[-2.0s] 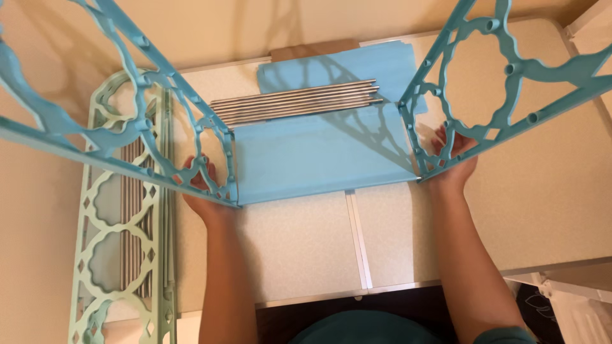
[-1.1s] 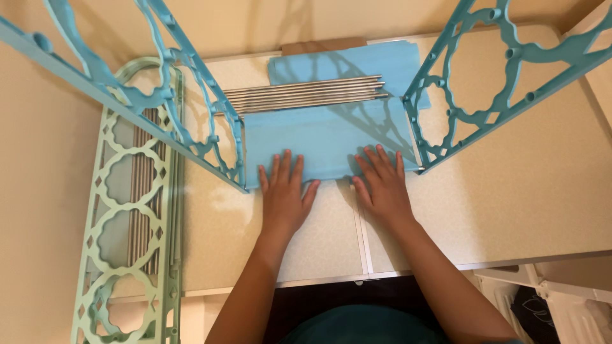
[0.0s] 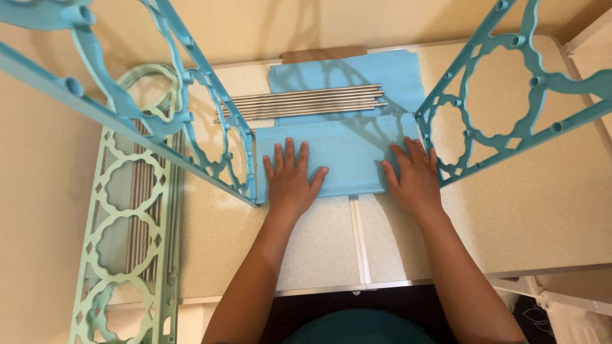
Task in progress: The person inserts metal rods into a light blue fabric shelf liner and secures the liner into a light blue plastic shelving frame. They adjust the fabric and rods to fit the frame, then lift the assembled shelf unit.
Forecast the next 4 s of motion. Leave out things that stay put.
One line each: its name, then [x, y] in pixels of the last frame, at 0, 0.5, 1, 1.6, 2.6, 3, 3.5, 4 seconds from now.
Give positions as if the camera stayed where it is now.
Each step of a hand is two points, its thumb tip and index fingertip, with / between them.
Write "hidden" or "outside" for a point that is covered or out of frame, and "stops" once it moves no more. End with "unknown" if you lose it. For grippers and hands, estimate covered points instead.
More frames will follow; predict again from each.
left hand: [325, 170]/[303, 145] [341, 187]/[333, 168] [354, 196]/[342, 167] [255, 209]/[233, 192] [219, 176]/[229, 169] [197, 148]/[218, 133] [204, 155]/[222, 136] [208, 154]/[225, 136]
right hand: [385, 163]/[393, 146] [448, 197]/[470, 193] [431, 187]/[451, 167] [429, 187]/[450, 170] [469, 171]/[461, 164] [527, 143]/[501, 134] [500, 141]/[470, 130] [511, 138]/[477, 126]

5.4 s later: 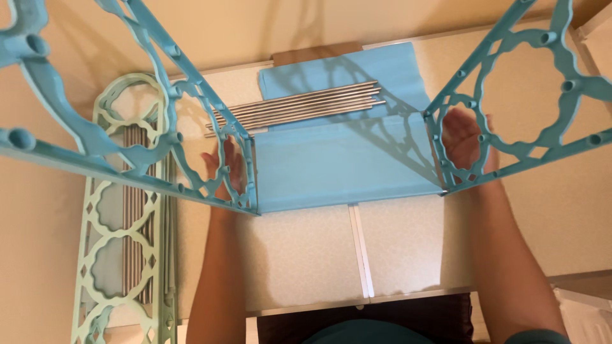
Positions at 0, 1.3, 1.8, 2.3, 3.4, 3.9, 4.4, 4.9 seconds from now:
left hand: [207, 156]/[228, 138] [230, 137]/[249, 126] [232, 133]/[252, 129] [231, 129]/[254, 129] [251, 212]/[235, 189] [256, 206]/[236, 183] [271, 210]/[237, 180] [264, 211]/[243, 183]
right hand: [499, 118]/[461, 114] [467, 106]/[428, 105] [462, 105]/[428, 103] [461, 110]/[429, 102] [441, 192]/[450, 170] [442, 190]/[453, 169] [432, 185]/[452, 163] [410, 209]/[447, 183]

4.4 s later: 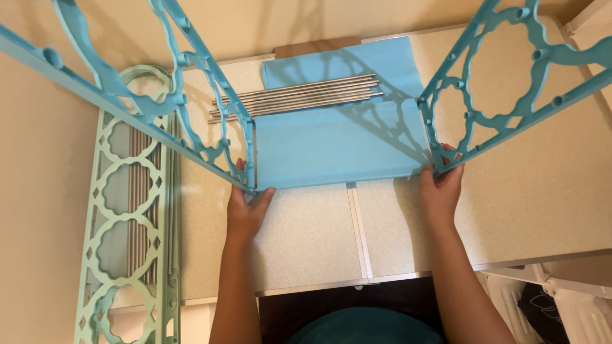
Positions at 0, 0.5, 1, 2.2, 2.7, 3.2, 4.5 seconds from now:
left hand: [272, 189]/[240, 160] [266, 191]/[246, 163] [270, 195]/[253, 169] [325, 159]/[308, 135] [327, 146]/[307, 120] [333, 138]/[310, 110] [260, 192]/[247, 178]
right hand: [427, 168]/[446, 146] [406, 188]/[440, 161] [354, 183]/[349, 167] [369, 154]/[379, 131] [372, 141]/[382, 119] [363, 124]/[371, 100] [443, 176]/[469, 168]

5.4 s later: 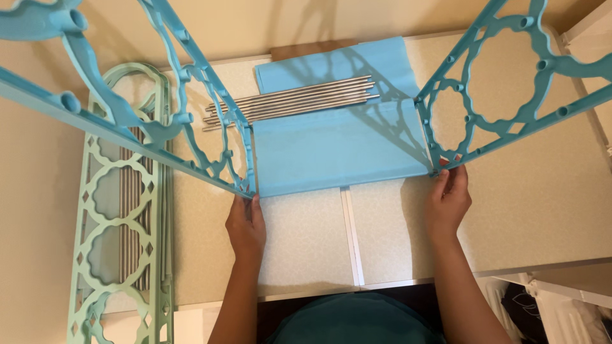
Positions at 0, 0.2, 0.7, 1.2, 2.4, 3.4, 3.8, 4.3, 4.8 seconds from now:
metal rod: hidden hidden hidden hidden hidden [339, 106] [322, 117] [321, 132] [319, 135]
left hand: [255, 198]/[243, 181] [257, 197]/[245, 181] [259, 199]/[249, 185] [273, 211]/[256, 204] [314, 196]/[319, 179] [329, 176]/[319, 152] [321, 158]/[321, 139] [319, 159]/[319, 145] [316, 158]/[319, 145]
right hand: [445, 172]/[453, 156] [441, 174]/[456, 157] [442, 175]/[455, 158] [418, 191]/[437, 176] [337, 83]/[331, 76] [360, 179]/[357, 167] [361, 154]/[357, 148] [388, 96]/[392, 73] [395, 90]/[411, 54]

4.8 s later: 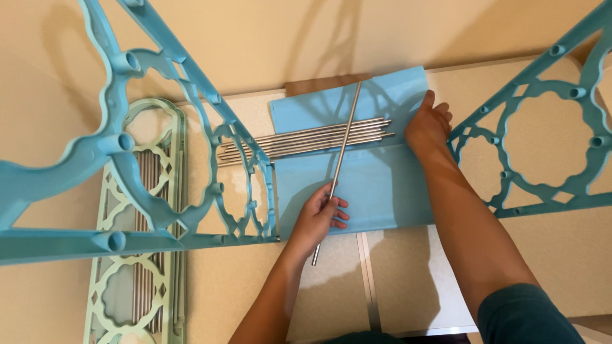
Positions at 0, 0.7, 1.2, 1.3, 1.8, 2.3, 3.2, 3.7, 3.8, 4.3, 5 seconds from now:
metal rod: [338, 174] [334, 169] [330, 159] [325, 148] [377, 152] [441, 182] [443, 225] [428, 219] [412, 227] [423, 214] [520, 248]
light blue fabric shelf liner: [352, 111] [384, 66] [452, 50] [446, 73] [360, 174] [365, 182] [354, 180] [355, 181] [356, 182] [350, 180] [347, 174]
left hand: [335, 198]/[337, 183] [332, 198]/[335, 182] [332, 202]/[328, 182] [329, 199]/[324, 180] [346, 217]/[343, 200] [383, 248]/[389, 227] [393, 229]/[404, 225] [370, 213]/[378, 189] [374, 220]/[385, 196] [367, 203]/[368, 188] [365, 209]/[360, 191]
right hand: [416, 126]/[434, 91] [455, 54]/[462, 22] [542, 64]/[572, 24] [533, 93]/[560, 62] [428, 206]/[445, 189] [408, 228]/[412, 199] [444, 218]/[446, 189] [422, 223]/[421, 200] [412, 221]/[412, 198] [414, 212]/[409, 196] [480, 241]/[468, 227]

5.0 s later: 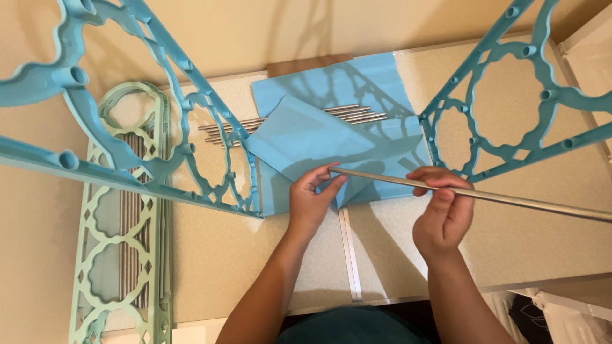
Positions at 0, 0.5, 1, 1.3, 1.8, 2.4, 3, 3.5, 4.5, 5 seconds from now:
metal rod: [478, 195] [487, 194] [478, 226] [487, 219] [499, 207] [505, 208] [503, 210] [510, 186] [514, 224] [518, 255]
light blue fabric shelf liner: [325, 145] [328, 145] [327, 146] [327, 146] [327, 147] [327, 148] [327, 146] [328, 149] [332, 157] [336, 158]
left hand: [343, 179]/[339, 162] [345, 180]/[344, 164] [345, 181]/[342, 161] [350, 182]/[354, 174] [359, 192]/[354, 169] [364, 194]/[358, 173] [364, 193]/[360, 173] [369, 199]/[369, 179] [375, 214]/[387, 196] [380, 214]/[392, 202]
right hand: [443, 190]/[434, 181] [449, 187]/[443, 181] [376, 190]/[369, 182] [392, 181]/[387, 175] [408, 188]/[403, 182] [408, 189]/[404, 182] [407, 190]/[403, 183] [403, 188]/[403, 183] [457, 207]/[457, 193] [419, 214]/[415, 203]

